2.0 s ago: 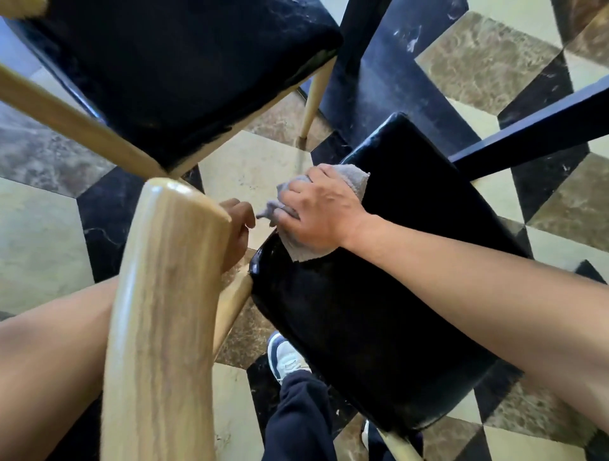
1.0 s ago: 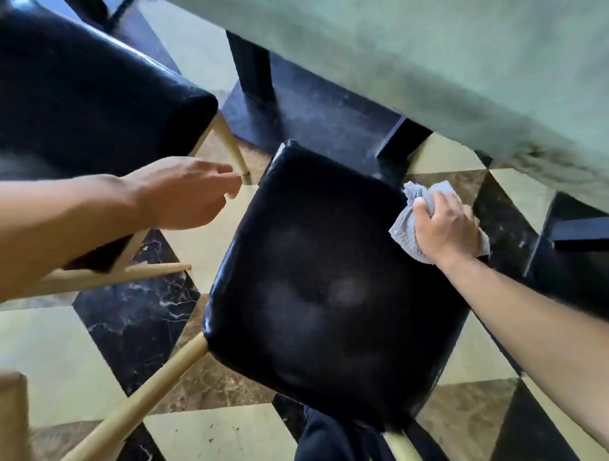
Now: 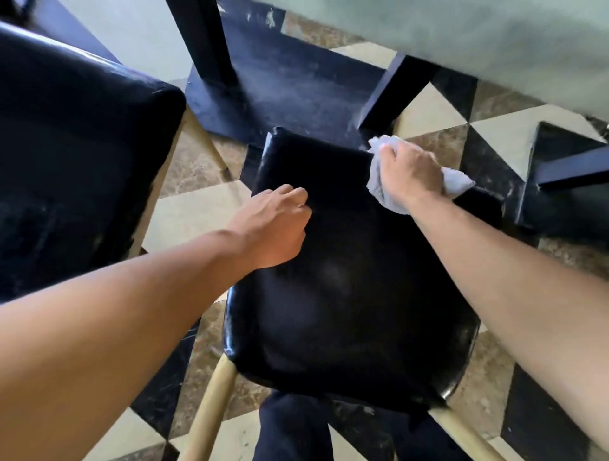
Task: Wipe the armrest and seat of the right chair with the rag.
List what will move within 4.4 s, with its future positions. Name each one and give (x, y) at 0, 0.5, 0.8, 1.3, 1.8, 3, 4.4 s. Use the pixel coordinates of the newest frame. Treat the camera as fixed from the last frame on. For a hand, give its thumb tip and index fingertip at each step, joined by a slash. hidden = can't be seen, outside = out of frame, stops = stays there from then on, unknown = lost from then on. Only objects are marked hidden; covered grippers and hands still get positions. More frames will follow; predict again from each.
gray rag: (395, 176) (285, 151) (392, 174) (497, 248) (448, 345) (457, 185) (285, 327)
left hand: (300, 222)/(300, 225) (237, 195)/(230, 213) (296, 197)/(290, 214) (443, 264)/(446, 246) (455, 263)/(446, 265) (318, 235)/(327, 215) (213, 217)/(197, 235)
right hand: (391, 144)/(387, 154) (256, 177)/(258, 162) (363, 194)/(370, 163) (461, 262)/(485, 228) (441, 387)/(442, 347) (433, 163)/(427, 176) (295, 365)/(270, 341)

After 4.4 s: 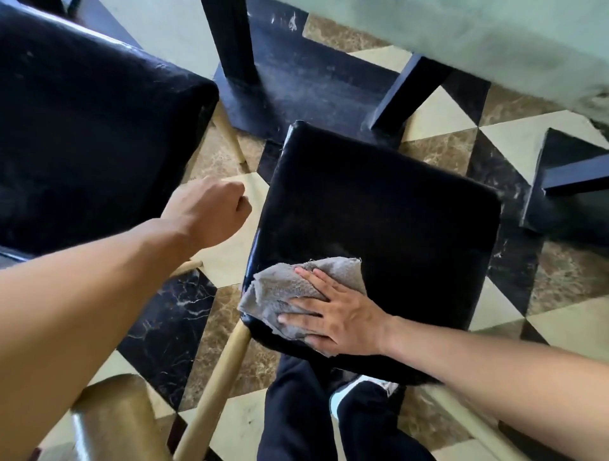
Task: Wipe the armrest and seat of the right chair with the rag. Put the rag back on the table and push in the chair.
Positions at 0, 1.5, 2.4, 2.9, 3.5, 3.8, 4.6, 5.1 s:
gray rag: (297, 297) hidden outside outside outside stops
wooden chair with black seat: (371, 252) (371, 252) (371, 252) (371, 252) (371, 252) (371, 252) (369, 267) (371, 267)

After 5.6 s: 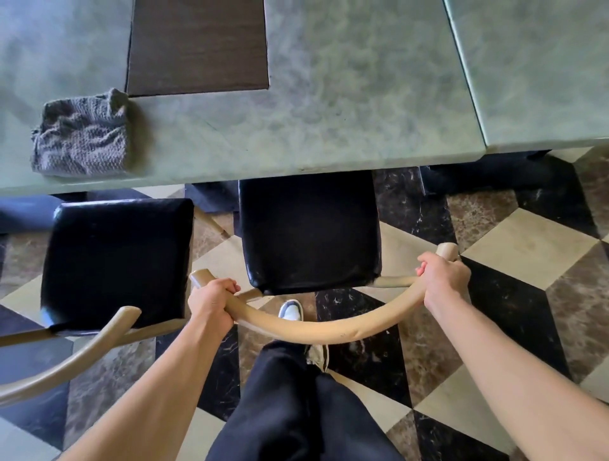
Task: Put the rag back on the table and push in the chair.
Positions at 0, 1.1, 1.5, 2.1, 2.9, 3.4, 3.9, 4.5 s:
wooden chair with black seat: (310, 230) (304, 206) stops
wooden chair with black seat: (118, 264) (118, 264) (118, 264) (118, 264) (118, 264) (118, 264) (100, 274) (107, 267)
left hand: (236, 293)/(232, 281) (233, 211)/(227, 200) (236, 203)/(228, 202) (242, 206)/(236, 204) (183, 255)/(186, 258) (37, 326)/(46, 324) outside outside
right hand: (424, 257)/(429, 260) (402, 193)/(408, 195) (408, 182)/(412, 186) (413, 181)/(420, 183) (348, 258)/(333, 257) (174, 310)/(170, 320) (99, 323)/(138, 321) (110, 318)/(123, 322)

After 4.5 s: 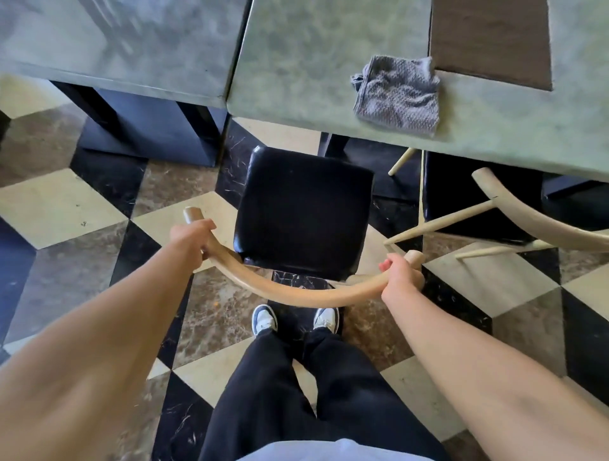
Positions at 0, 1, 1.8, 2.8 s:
wooden chair with black seat: (304, 213) (315, 189) (325, 180) (325, 181)
left hand: (214, 225)/(205, 231) (233, 179)/(227, 183) (258, 141)/(251, 141) (254, 143)/(251, 143)
right hand: (387, 257)/(389, 263) (417, 205)/(419, 217) (425, 169)/(427, 171) (423, 172)/(423, 175)

